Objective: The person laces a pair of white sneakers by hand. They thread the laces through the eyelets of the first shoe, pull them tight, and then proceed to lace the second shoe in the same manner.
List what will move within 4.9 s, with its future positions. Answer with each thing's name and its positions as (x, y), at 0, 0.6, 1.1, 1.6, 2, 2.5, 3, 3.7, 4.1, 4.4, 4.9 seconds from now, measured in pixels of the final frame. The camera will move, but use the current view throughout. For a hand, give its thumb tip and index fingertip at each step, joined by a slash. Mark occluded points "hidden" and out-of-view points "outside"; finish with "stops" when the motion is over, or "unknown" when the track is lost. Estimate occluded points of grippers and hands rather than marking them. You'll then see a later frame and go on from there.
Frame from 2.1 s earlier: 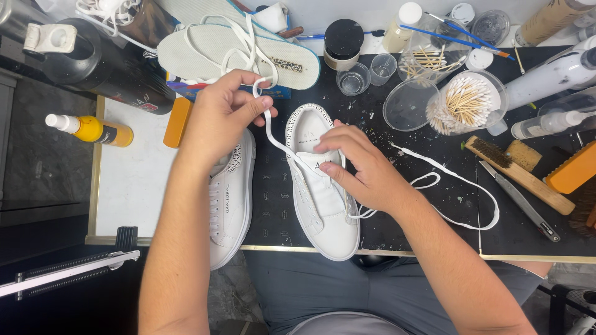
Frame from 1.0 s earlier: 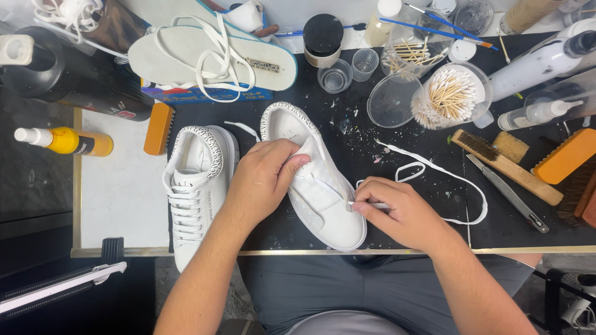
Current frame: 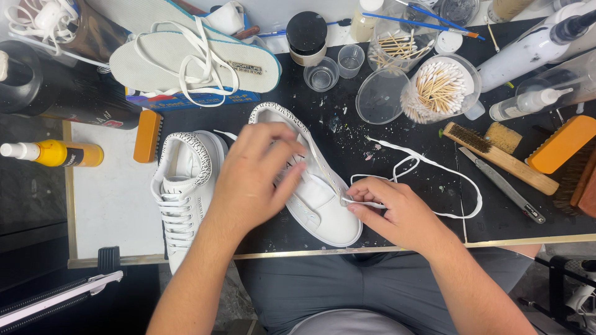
flat white shoelace: (391, 181) (396, 181) (404, 180) (396, 179) (399, 177) (396, 178) (412, 203) (421, 229) (420, 233) (425, 218) (411, 212)
left hand: (301, 171)/(297, 157) (338, 202)/(334, 196) (307, 162)/(295, 134) (301, 165)/(303, 124) (297, 181)/(314, 134) (315, 186)/(317, 135) (312, 174)/(303, 125) (362, 276)/(369, 269) (355, 258)/(361, 242) (343, 249)/(345, 236) (311, 231)/(310, 228)
right hand: (353, 210)/(352, 198) (352, 202)/(354, 200) (353, 200)/(353, 204) (353, 199)/(356, 193) (328, 196)/(329, 184) (355, 209)/(354, 194) (455, 218)/(461, 207) (444, 180)/(448, 164) (394, 161)/(399, 156) (354, 243)/(360, 235) (336, 240)/(334, 229)

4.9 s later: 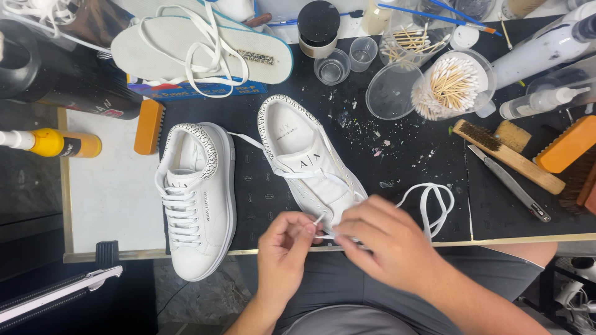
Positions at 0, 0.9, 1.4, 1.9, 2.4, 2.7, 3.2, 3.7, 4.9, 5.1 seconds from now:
flat white shoelace: (419, 209) (413, 210) (419, 211) (388, 180) (373, 197) (362, 209) (408, 181) (399, 159) (380, 159) (382, 156)
left hand: (315, 227)/(314, 224) (321, 222)/(316, 217) (321, 216)/(321, 205) (316, 217)/(320, 207) (315, 215)/(319, 207) (315, 216)/(319, 208) (314, 216)/(317, 211) (329, 223)/(329, 216) (338, 222)/(339, 214) (340, 219)/(333, 215)
right hand: (342, 237)/(341, 226) (340, 217)/(333, 208) (334, 215)/(326, 204) (524, 136)/(531, 133) unknown

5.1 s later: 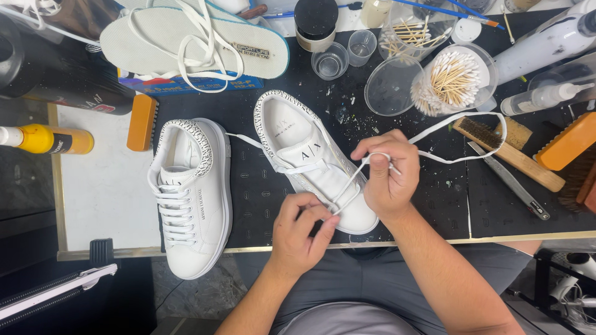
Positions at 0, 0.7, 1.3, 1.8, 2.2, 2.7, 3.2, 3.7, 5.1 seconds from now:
flat white shoelace: (380, 155) (395, 146) (391, 142) (394, 143) (389, 145) (388, 148) (369, 161) (385, 211) (408, 199)
left hand: (337, 219)/(330, 216) (335, 213)/(336, 200) (337, 208)/(331, 206) (332, 201)/(327, 187) (344, 145)/(302, 97) (345, 148)/(321, 101) (359, 192)/(349, 170) (344, 266)/(306, 262) (338, 181)/(338, 158)
right hand: (373, 157)/(377, 151) (408, 142)/(412, 137) (416, 127)/(415, 125) (427, 127)/(425, 124) (418, 122)/(413, 123) (417, 119)/(413, 122) (429, 168)/(414, 174) (419, 186)/(420, 175) (355, 194)/(372, 174)

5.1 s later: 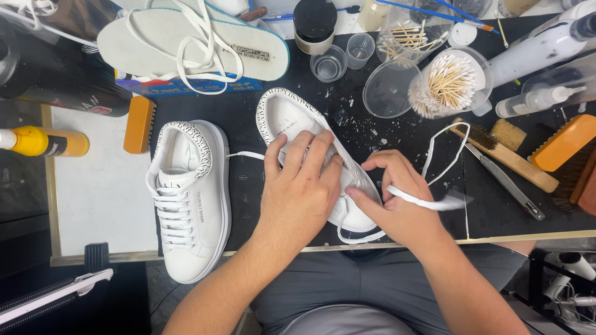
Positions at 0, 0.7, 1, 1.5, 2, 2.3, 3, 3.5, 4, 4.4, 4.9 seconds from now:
flat white shoelace: (405, 197) (396, 204) (385, 204) (383, 204) (387, 208) (392, 205) (393, 183) (389, 203) (399, 191) (396, 197) (393, 181)
left hand: (335, 180)/(336, 158) (322, 180)/(321, 164) (313, 173)/(304, 162) (303, 169)/(310, 160) (319, 159)/(311, 156) (316, 161)/(311, 150) (317, 164)/(313, 163) (311, 162)/(309, 159) (316, 177)/(314, 172) (307, 171)/(310, 171) (314, 152)/(311, 134)
right hand: (353, 193)/(369, 173) (339, 179)/(342, 163) (332, 172)/(325, 153) (335, 171)/(336, 158) (337, 170)/(344, 165) (337, 174)/(342, 165) (334, 169)/(340, 158) (339, 172)/(340, 164) (342, 166)/(342, 159) (340, 166)/(336, 151) (343, 160)/(339, 149)

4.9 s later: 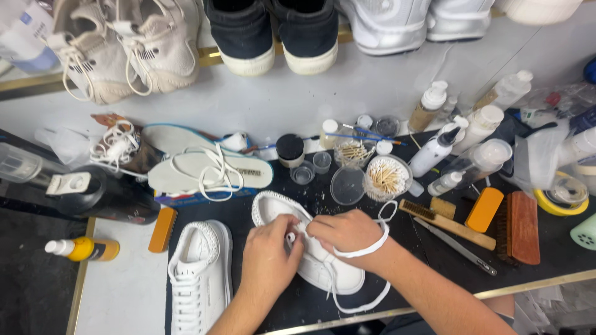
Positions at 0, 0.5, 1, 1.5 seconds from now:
white sneaker with patterned collar: (307, 244) (309, 237) (307, 231) (303, 245)
flat white shoelace: (359, 253) (361, 255) (360, 237) (354, 258)
left hand: (299, 238)/(295, 225) (297, 238)/(290, 234) (293, 226)/(286, 220) (296, 241)/(292, 226)
right hand: (320, 242)/(316, 234) (319, 239)/(316, 230) (318, 228)/(316, 218) (314, 245)/(312, 233)

